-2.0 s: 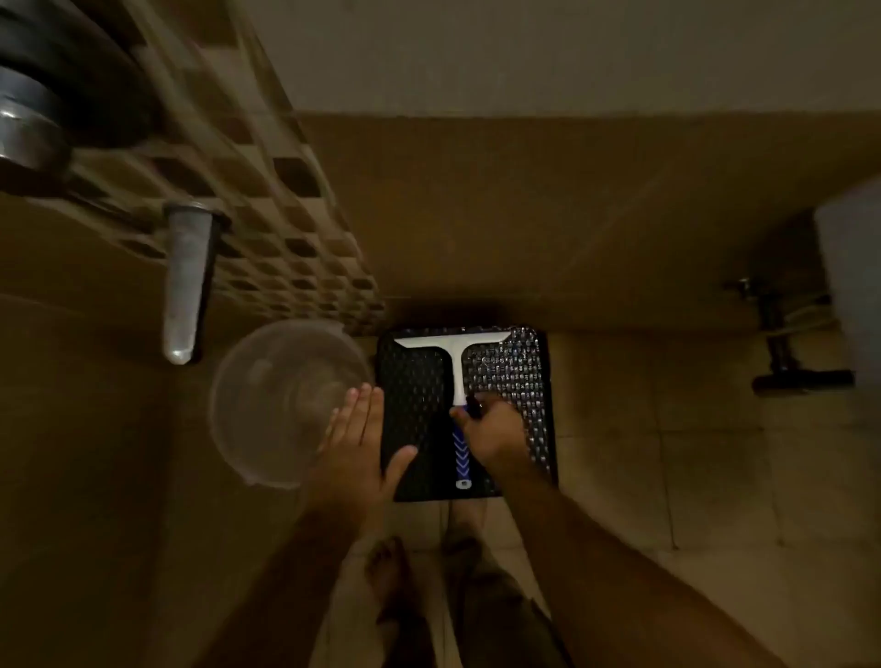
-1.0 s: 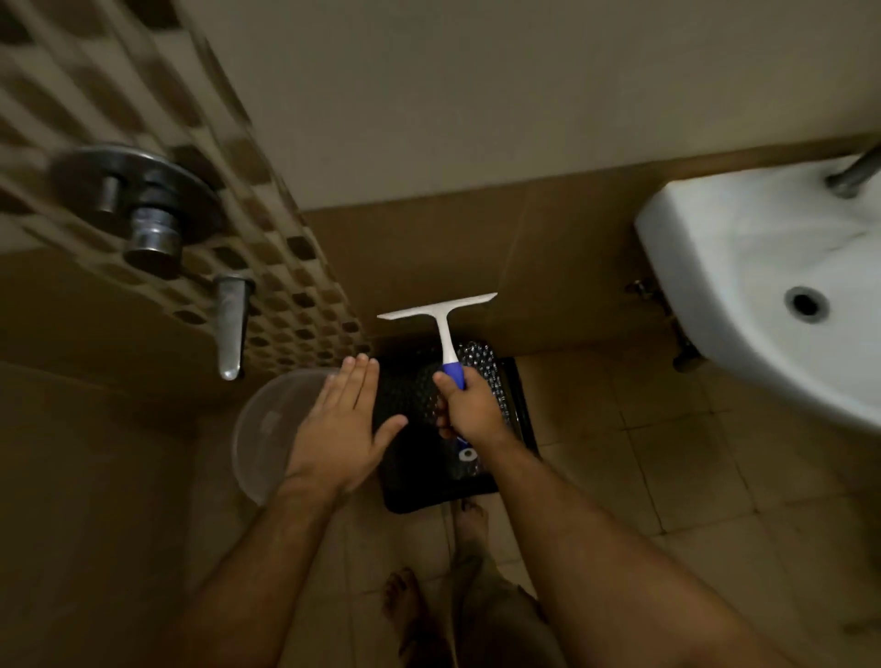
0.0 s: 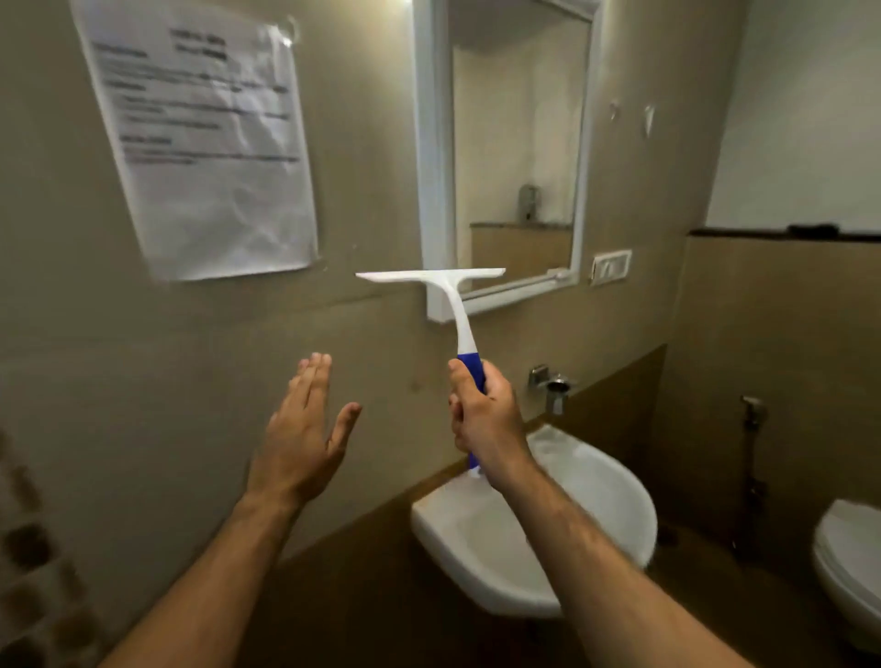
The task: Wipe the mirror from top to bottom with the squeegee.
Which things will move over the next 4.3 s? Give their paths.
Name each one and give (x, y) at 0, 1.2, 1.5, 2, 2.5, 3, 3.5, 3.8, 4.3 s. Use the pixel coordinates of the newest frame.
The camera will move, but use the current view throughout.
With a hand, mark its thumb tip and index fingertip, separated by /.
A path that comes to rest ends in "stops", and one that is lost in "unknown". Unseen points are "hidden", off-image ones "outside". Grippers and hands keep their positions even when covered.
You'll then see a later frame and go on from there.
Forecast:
white squeegee with blue handle: (467, 344) (556, 46) (536, 58) (531, 79) (537, 51) (539, 53) (541, 72) (537, 93) (533, 100)
left hand: (356, 401)/(326, 352) (475, 57)/outside (465, 55)/(434, 2) (457, 54)/(433, 6) (446, 59)/(428, 15) (446, 60)/(425, 17) (444, 61)/(425, 16) (446, 62)/(426, 19) (447, 73)/(424, 31)
right hand: (451, 362)/(447, 377) (565, 49)/(537, 77) (543, 62)/(517, 87) (536, 80)/(513, 106) (543, 57)/(520, 85) (545, 56)/(523, 86) (545, 75)/(524, 103) (540, 98)/(521, 124) (539, 101)/(516, 127)

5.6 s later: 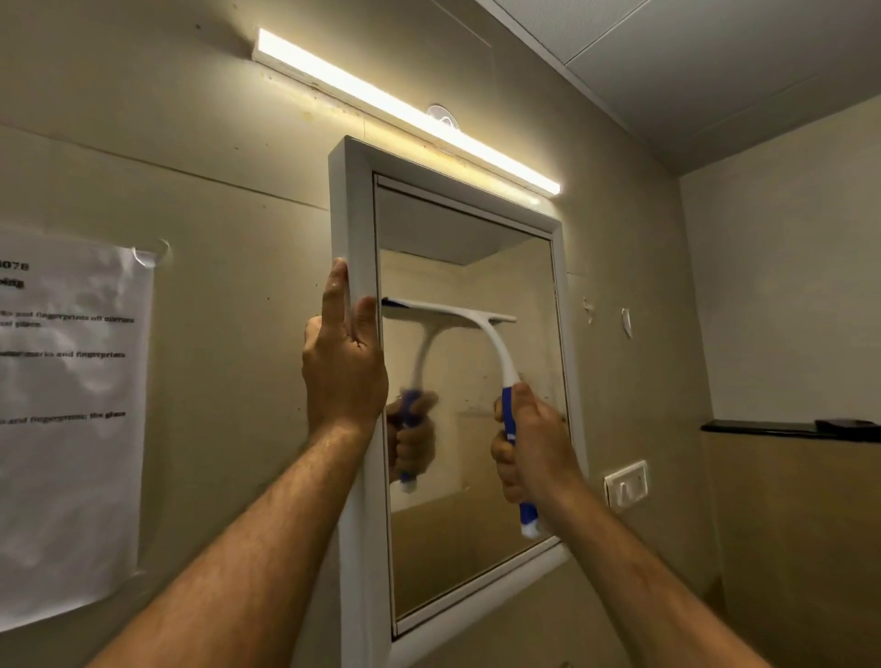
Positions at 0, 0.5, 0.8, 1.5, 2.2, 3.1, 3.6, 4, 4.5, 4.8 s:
white squeegee with blue handle: (509, 379) (496, 358) (493, 277) (496, 353) (506, 356) (513, 423) (511, 435) (519, 447) (517, 439) (518, 431)
left hand: (364, 298)/(333, 257) (365, 297)/(336, 257) (368, 299)/(337, 259) (373, 296)/(343, 254) (372, 295)/(331, 294) (364, 307)/(351, 333) (363, 307)/(356, 337) (366, 309)/(360, 340) stops
right hand: (518, 380)/(492, 416) (504, 358)/(475, 388) (500, 283)/(475, 312) (508, 357)/(472, 399) (515, 356)/(487, 399) (529, 430)/(491, 476) (521, 439)/(493, 489) (531, 451)/(499, 500) (531, 442)/(501, 494) (529, 434)/(502, 486)

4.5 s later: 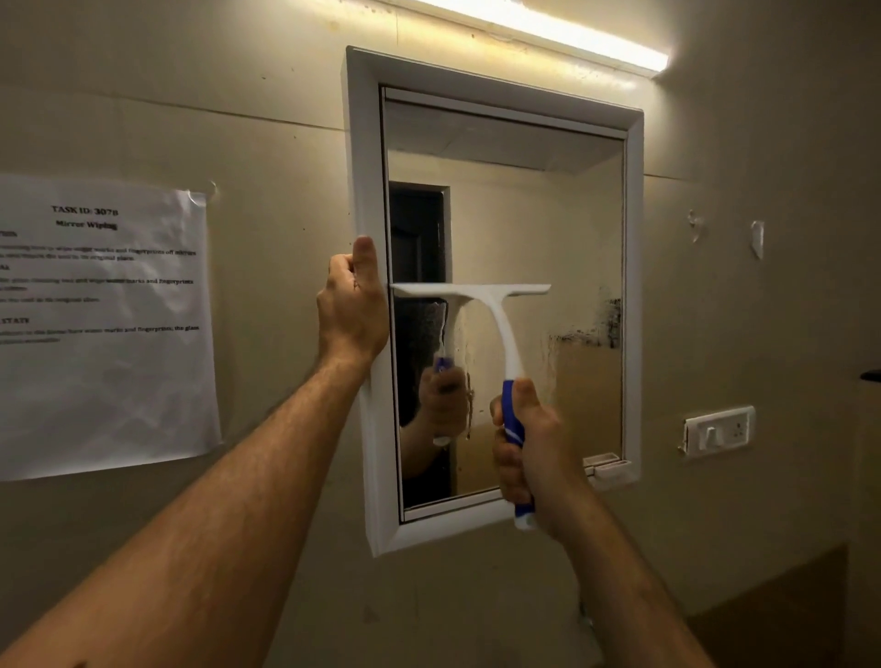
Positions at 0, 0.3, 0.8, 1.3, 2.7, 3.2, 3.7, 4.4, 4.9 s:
white squeegee with blue handle: (513, 372) (515, 363) (514, 404) (514, 397) (516, 488) (511, 468) (509, 415) (516, 174) (494, 202)
left hand: (363, 237)/(372, 265) (361, 241)/(373, 268) (359, 266)/(372, 292) (356, 283)/(372, 305) (356, 320)/(373, 341) (357, 322)/(374, 343) (358, 322)/(373, 341) (357, 199)/(372, 240) (356, 204)/(370, 240)
right hand: (524, 376)/(492, 422) (524, 368)/(493, 415) (523, 413)/(488, 452) (523, 403)/(492, 444) (527, 499)/(493, 535) (521, 478)/(485, 512) (516, 420)/(485, 457) (532, 180)/(496, 200) (504, 207)/(473, 235)

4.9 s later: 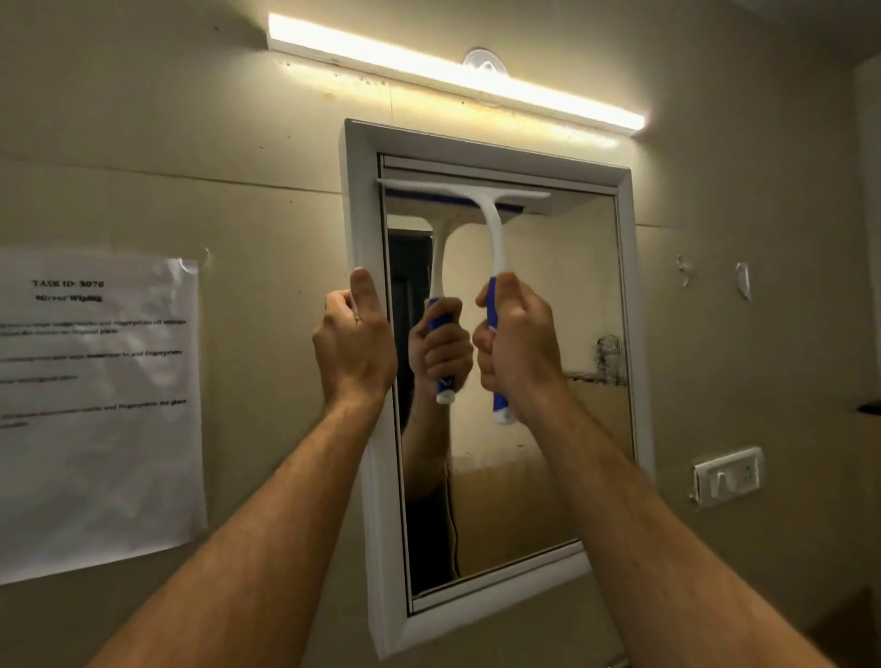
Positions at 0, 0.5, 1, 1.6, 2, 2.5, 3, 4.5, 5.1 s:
white squeegee with blue handle: (500, 269) (509, 307) (516, 362) (519, 355) (525, 449) (526, 488) (523, 517) (520, 505) (542, 542)
left hand: (356, 271)/(369, 303) (355, 272)/(371, 302) (350, 275)/(370, 300) (350, 274)/(368, 297) (347, 274)/(370, 310) (354, 275)/(373, 305) (360, 381)/(385, 404) (355, 429)/(376, 445) (351, 432)/(378, 445)
right hand: (509, 273)/(480, 303) (517, 305)/(485, 340) (520, 361)/(494, 396) (524, 357)/(495, 387) (528, 454)/(502, 487) (528, 494)/(500, 528) (534, 533)/(492, 581) (537, 521)/(501, 573) (558, 559)/(525, 612)

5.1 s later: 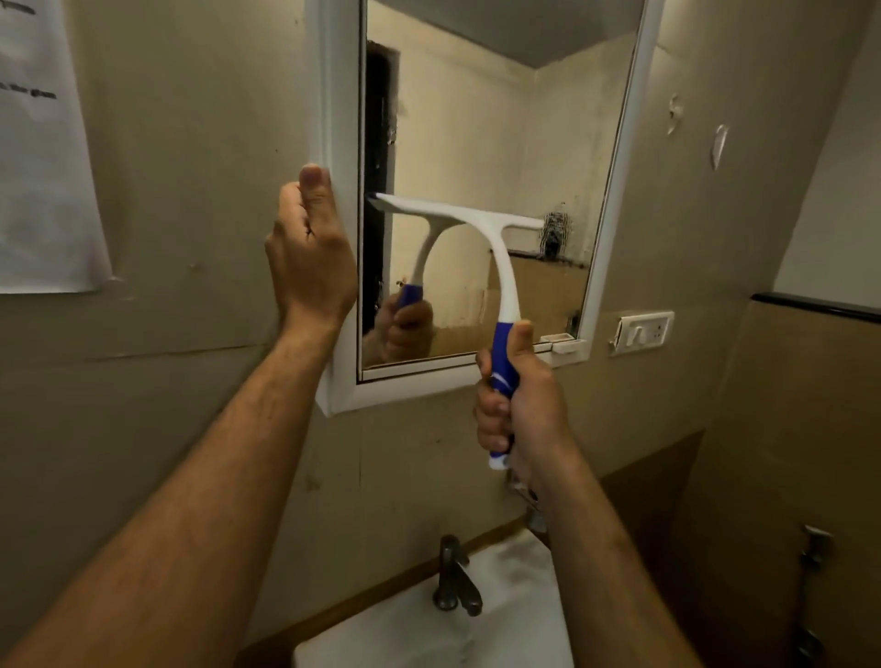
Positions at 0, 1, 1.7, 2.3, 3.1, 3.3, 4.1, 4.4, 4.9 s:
white squeegee with blue handle: (509, 311) (499, 352) (490, 439) (492, 449) (504, 139) (503, 127) (484, 310) (487, 317) (488, 407)
left hand: (305, 168)/(336, 200) (306, 170)/(336, 201) (303, 172)/(333, 197) (311, 179)/(337, 207) (307, 174)/(338, 208) (307, 175)/(334, 214) (308, 174)/(335, 213) (310, 174)/(336, 208) (311, 213)/(334, 255)
right hand: (524, 323)/(480, 375) (510, 359)/(472, 401) (498, 446)/(466, 484) (497, 447)/(467, 494) (512, 149)/(456, 198) (516, 136)/(459, 190) (492, 317)/(450, 355) (493, 327)/(451, 370) (495, 417)/(462, 458)

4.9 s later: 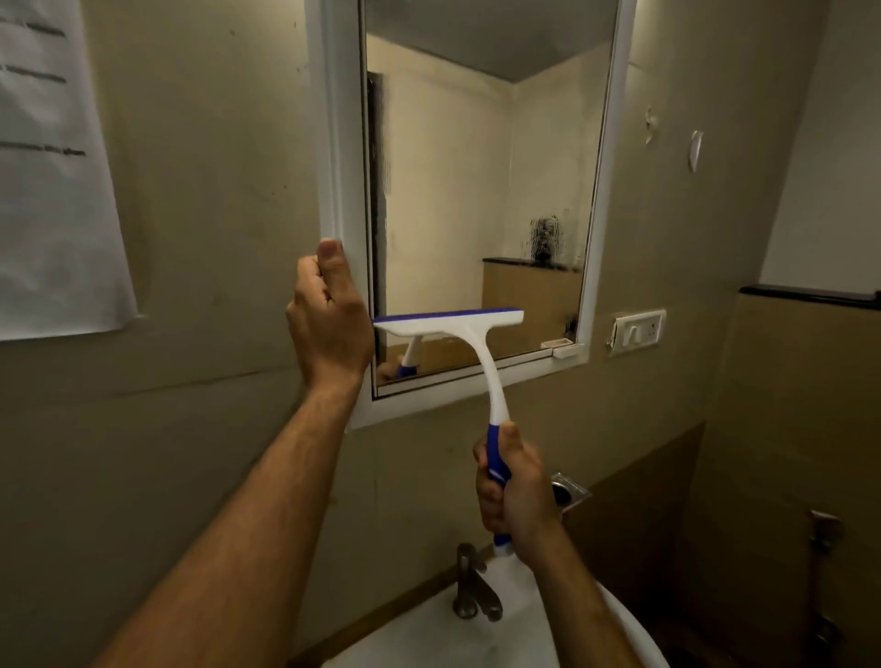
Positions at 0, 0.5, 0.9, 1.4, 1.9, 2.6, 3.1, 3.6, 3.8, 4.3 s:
white squeegee with blue handle: (498, 415) (503, 432) (509, 419) (538, 345) (564, 254) (595, 61) (604, 58) (610, 37) (611, 60) (609, 80)
left hand: (323, 245)/(345, 282) (320, 244)/(344, 278) (320, 246)/(343, 278) (318, 153)/(331, 188) (337, 4)/(324, 49) (337, 7)/(326, 63) stops
right hand: (506, 423)/(477, 464) (510, 440)/(483, 482) (520, 429)/(490, 474) (547, 356)/(508, 399) (574, 260)/(531, 308) (598, 96)/(565, 127) (617, 83)/(570, 113) (619, 70)/(580, 99) (619, 89)/(583, 120) (619, 106)/(582, 136)

